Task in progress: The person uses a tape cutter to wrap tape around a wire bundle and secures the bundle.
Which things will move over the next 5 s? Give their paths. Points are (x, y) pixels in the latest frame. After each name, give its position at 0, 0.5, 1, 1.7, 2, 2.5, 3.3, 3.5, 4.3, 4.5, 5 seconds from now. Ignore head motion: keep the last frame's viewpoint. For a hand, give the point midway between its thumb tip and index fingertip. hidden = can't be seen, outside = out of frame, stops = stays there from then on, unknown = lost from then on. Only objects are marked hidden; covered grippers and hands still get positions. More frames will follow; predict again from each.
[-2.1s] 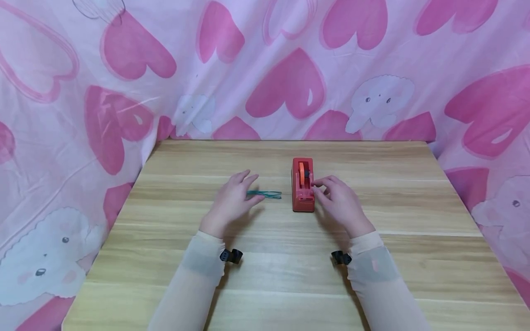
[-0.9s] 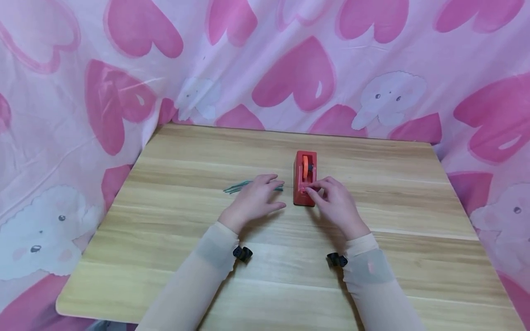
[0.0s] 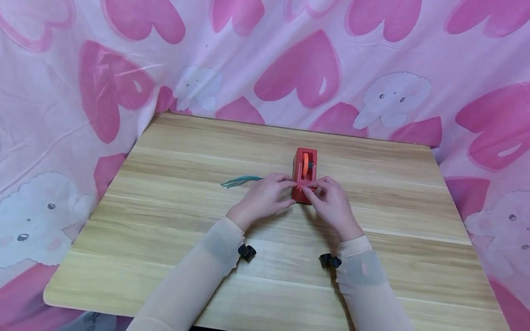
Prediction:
clear tape strip: hidden hidden hidden (303, 184) (304, 184) (303, 186) (303, 191) (304, 192) (304, 195) stops
right hand: (306, 190) (304, 188) (307, 185) (305, 185) (305, 186) (308, 187) (307, 196) (307, 198) (306, 201) stops

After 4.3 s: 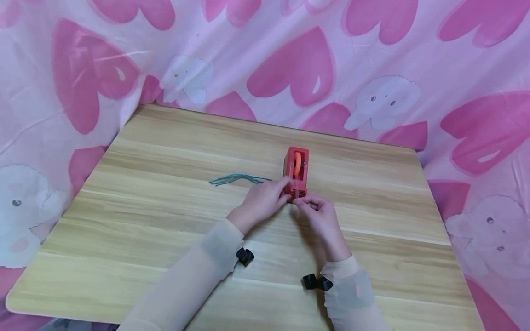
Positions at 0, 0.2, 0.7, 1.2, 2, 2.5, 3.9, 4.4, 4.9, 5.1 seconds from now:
left hand: (292, 193) (292, 192) (292, 193) (277, 184) (241, 175) (236, 180) (235, 175) (234, 176) (234, 184) (237, 188)

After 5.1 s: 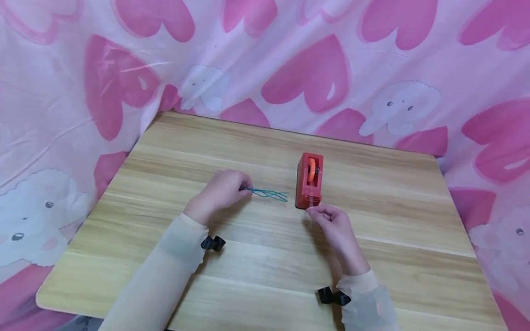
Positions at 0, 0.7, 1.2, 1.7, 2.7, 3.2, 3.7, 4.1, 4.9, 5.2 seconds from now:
green wire bundle: (256, 191) (273, 203) (287, 208) (302, 207) (311, 203) stops
left hand: (252, 193) (265, 206) (283, 211) (297, 209) (305, 203) stops
right hand: (310, 210) (311, 211) (310, 211) (309, 212) (308, 214) (308, 214) (308, 221) (325, 206) (316, 205) (315, 206)

